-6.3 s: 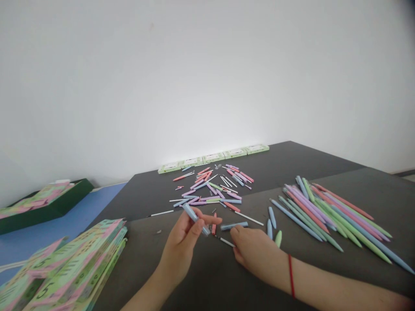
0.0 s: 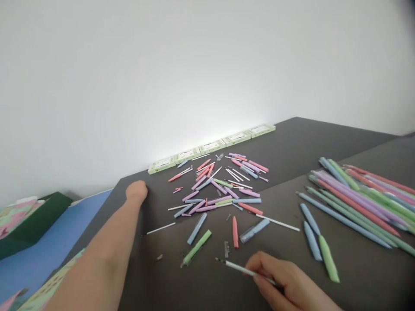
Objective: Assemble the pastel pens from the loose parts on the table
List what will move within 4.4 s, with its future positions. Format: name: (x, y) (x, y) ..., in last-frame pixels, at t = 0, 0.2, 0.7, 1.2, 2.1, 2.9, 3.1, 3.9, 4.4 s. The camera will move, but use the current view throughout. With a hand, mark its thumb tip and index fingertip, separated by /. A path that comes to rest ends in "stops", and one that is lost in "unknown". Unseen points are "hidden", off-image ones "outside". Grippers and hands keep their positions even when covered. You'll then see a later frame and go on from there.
white ink refill: (243, 270) (243, 265) (242, 235) (220, 193) (215, 210) stops
pink pen barrel: hidden hidden hidden hidden hidden hidden hidden (236, 212) (250, 217)
green pen front section: (329, 258) (329, 258) (329, 258) (316, 250) (298, 239) (256, 207) stops
blue pen barrel: (255, 230) (255, 230) (255, 230) (261, 222) (269, 212) hidden hidden hidden hidden
left hand: (152, 180)/(149, 177) (158, 184)/(156, 182) (220, 208)/(222, 207) (226, 201)/(225, 195) unknown
right hand: (251, 275)/(251, 287) (248, 272)/(248, 280) (248, 243)/(244, 250) (218, 199)/(219, 193) (292, 232)/(274, 208) (248, 161)/(248, 157) (243, 163)/(244, 163) (264, 188)/(257, 188) (276, 174)/(274, 178)

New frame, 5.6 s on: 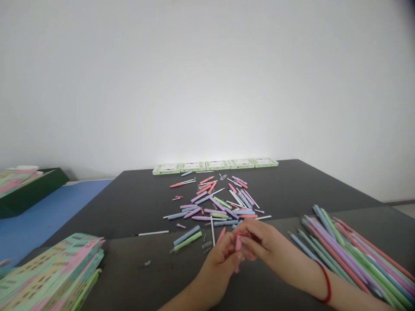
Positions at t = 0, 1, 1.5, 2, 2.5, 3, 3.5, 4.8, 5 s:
pink pen barrel: (238, 244) (227, 265) (226, 258) (225, 253) (222, 248) (222, 245) (226, 248) (238, 265) (221, 248)
left hand: (245, 252)/(248, 246) (233, 249)/(232, 278) (228, 245)/(229, 273) (226, 241)/(230, 266) (221, 235)/(226, 261) (222, 233)/(228, 253) (225, 236)/(230, 261) (242, 272)/(240, 284) (226, 248)/(228, 268)
right hand: (241, 238)/(239, 245) (256, 223)/(250, 223) (221, 205)/(222, 204) (224, 205)/(221, 205) unknown

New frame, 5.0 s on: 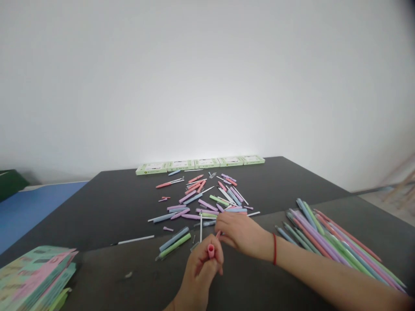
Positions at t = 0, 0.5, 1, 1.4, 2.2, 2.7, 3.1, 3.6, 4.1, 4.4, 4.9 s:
pink pen barrel: (211, 251) (207, 246) (215, 253) (214, 255) (212, 259) (212, 257) (212, 253) (210, 249) (210, 242) (210, 241) (211, 246)
white ink refill: (253, 213) (249, 217) (244, 213) (224, 262) (221, 271) (223, 267) (220, 267) (217, 260) (220, 236) (214, 222) (209, 239)
left hand: (216, 250)/(219, 271) (213, 245)/(217, 263) (226, 254)/(227, 264) (231, 250)/(239, 259) (228, 255)/(238, 270) (228, 253)/(235, 266) (227, 249)/(235, 262) (224, 243)/(220, 265) (221, 243)/(221, 242) (217, 240)/(222, 242) (218, 244)/(222, 245)
right hand: (222, 235)/(224, 233) (257, 214)/(256, 216) (254, 216)/(253, 220) (234, 262)/(230, 268) (199, 229)/(198, 230) (216, 224)/(222, 229) (215, 231)/(220, 235) (222, 247)/(224, 245) (223, 223)/(227, 231) (224, 205)/(224, 214) (218, 226)/(216, 234)

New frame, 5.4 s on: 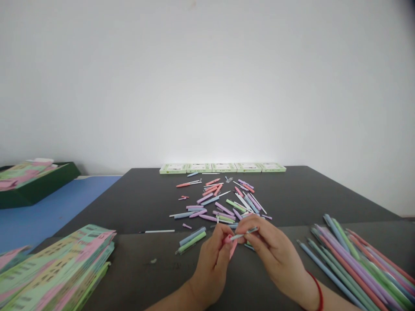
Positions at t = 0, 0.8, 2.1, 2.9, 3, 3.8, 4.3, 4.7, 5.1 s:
pink pen barrel: (228, 240) (226, 252) (226, 247) (225, 247) (226, 245) (217, 230) hidden hidden hidden
white ink refill: (244, 234) (266, 255) (243, 250) (243, 250) (239, 242) (228, 219) (226, 221) (229, 230) (231, 233)
coral pen front section: (233, 248) (233, 248) (233, 248) (233, 248) (233, 248) (244, 229) (263, 209) (246, 227) (241, 234)
left hand: (230, 238)/(236, 246) (226, 251)/(232, 260) (227, 247)/(233, 253) (229, 250)/(235, 251) (228, 247)/(235, 248) (221, 227)/(224, 239) (220, 227)/(220, 237) (226, 233)/(227, 239) (229, 240)/(230, 243)
right hand: (246, 233)/(239, 238) (274, 261)/(260, 264) (246, 253)/(236, 257) (245, 252)/(236, 255) (245, 246)/(237, 249) (240, 232)/(241, 232) (259, 211)/(257, 214) (243, 227)/(241, 229) (237, 234)/(239, 239)

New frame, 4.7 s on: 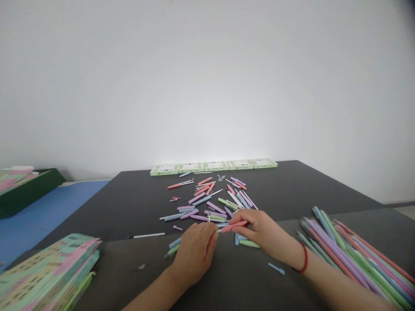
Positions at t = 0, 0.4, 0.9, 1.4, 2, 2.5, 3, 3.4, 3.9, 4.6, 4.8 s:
pink pen barrel: hidden hidden hidden (209, 256) (210, 262) (209, 252) (207, 255) (205, 259) (205, 247) (224, 261) (227, 261)
white ink refill: (219, 230) (221, 233) (223, 237) (225, 242) (225, 243) (223, 227) (223, 224) (225, 238) (231, 237) (235, 222) (228, 227)
coral pen front section: (234, 226) (230, 233) (231, 239) (242, 234) (231, 230) (251, 197) (227, 220) (224, 225) (227, 229) (229, 222) (228, 219)
left hand: (216, 233)/(217, 239) (220, 240)/(221, 243) (221, 243)/(222, 246) (224, 243)/(224, 246) (228, 247)/(227, 252) (223, 237)/(222, 246) (220, 231)/(222, 245) (224, 253)/(220, 248) (203, 248)/(207, 249) (215, 267)/(226, 270) (218, 265)/(224, 268)
right hand: (232, 226)/(231, 228) (226, 234)/(229, 238) (224, 239)/(231, 246) (236, 240)/(235, 236) (229, 235)/(227, 237) (245, 201)/(244, 209) (227, 212)/(222, 217) (229, 224)/(225, 234) (225, 229)/(222, 236) (234, 232)/(233, 233) (230, 236)/(227, 227)

